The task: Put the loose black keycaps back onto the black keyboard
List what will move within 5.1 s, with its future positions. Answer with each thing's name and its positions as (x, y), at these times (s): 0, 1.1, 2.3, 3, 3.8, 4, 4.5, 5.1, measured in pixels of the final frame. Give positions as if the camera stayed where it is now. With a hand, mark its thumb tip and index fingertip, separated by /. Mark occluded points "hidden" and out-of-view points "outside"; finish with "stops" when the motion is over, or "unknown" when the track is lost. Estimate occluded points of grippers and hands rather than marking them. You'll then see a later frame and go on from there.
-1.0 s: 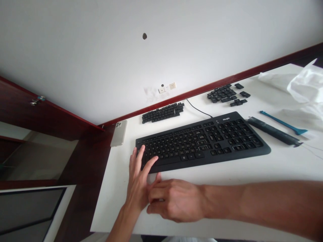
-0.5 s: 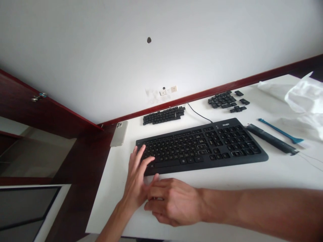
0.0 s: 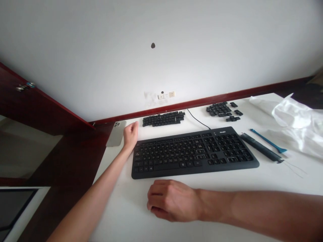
blue cleaning brush: (268, 141) (268, 141) (210, 103) (195, 143) (193, 150) (193, 150) (194, 153) (190, 151)
right hand: (151, 211)/(152, 212) (246, 129)/(251, 128) (212, 101)/(205, 102) (192, 145)/(192, 153) (190, 157)/(196, 166) (189, 157)/(195, 165) (188, 159)/(187, 161) (186, 158)/(184, 160)

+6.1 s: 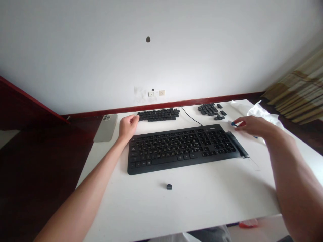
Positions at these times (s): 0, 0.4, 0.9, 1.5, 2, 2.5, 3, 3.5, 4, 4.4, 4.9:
blue cleaning brush: (239, 127) (238, 129) (237, 134) stops
black keycap: (169, 186) (169, 186) (169, 186) (169, 186) (169, 186) (169, 186) (161, 145) (164, 140) (161, 146) hidden hidden
right hand: (233, 128)/(234, 126) (204, 131)/(204, 132) (176, 178)/(187, 178) (161, 200)/(166, 185) (158, 192)/(161, 183) (180, 176)/(177, 181) (164, 149)/(163, 152) (166, 139)/(164, 142) (164, 145)/(161, 148) (160, 157)/(156, 157) (160, 156)/(158, 158)

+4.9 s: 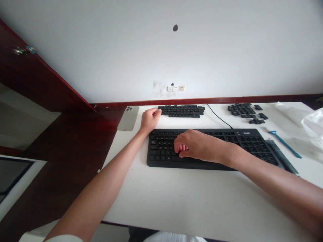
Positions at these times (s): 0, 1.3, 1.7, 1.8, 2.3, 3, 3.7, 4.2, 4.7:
black keycap: hidden hidden hidden hidden hidden (176, 122) (187, 151) (185, 153) (184, 155)

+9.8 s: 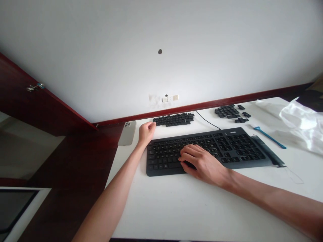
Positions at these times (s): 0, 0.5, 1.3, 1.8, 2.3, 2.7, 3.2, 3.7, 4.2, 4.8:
black keycap: hidden hidden hidden hidden hidden hidden hidden (168, 129) (169, 128) (185, 152)
left hand: (155, 123)/(149, 130) (155, 123)/(148, 130) (155, 123)/(149, 130) (155, 123)/(148, 131) (160, 128)/(163, 127) (169, 127)/(171, 123) (166, 129)/(170, 124) (167, 130)/(169, 128) (168, 132)/(169, 130) (184, 153)/(185, 153)
right hand: (182, 162)/(180, 163) (182, 162)/(178, 163) (183, 163)/(179, 163) (183, 162)/(180, 162) (173, 217)/(180, 215) (158, 231)/(166, 225) (164, 211)/(166, 211) stops

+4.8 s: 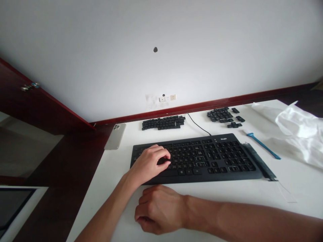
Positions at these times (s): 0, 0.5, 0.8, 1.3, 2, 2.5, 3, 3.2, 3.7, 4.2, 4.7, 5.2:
black keycap: (169, 160) (171, 163) (173, 163) (175, 167) (174, 166) (177, 166) (175, 165) (174, 165) (171, 164) stops
left hand: (168, 161)/(169, 161) (169, 165)/(172, 163) (169, 163)/(175, 163) (171, 167)/(176, 164) (174, 168)/(174, 166) (178, 169)/(178, 166) (178, 175)/(178, 169) (177, 174)/(177, 169) (169, 166)/(174, 164) (168, 167)/(169, 167) stops

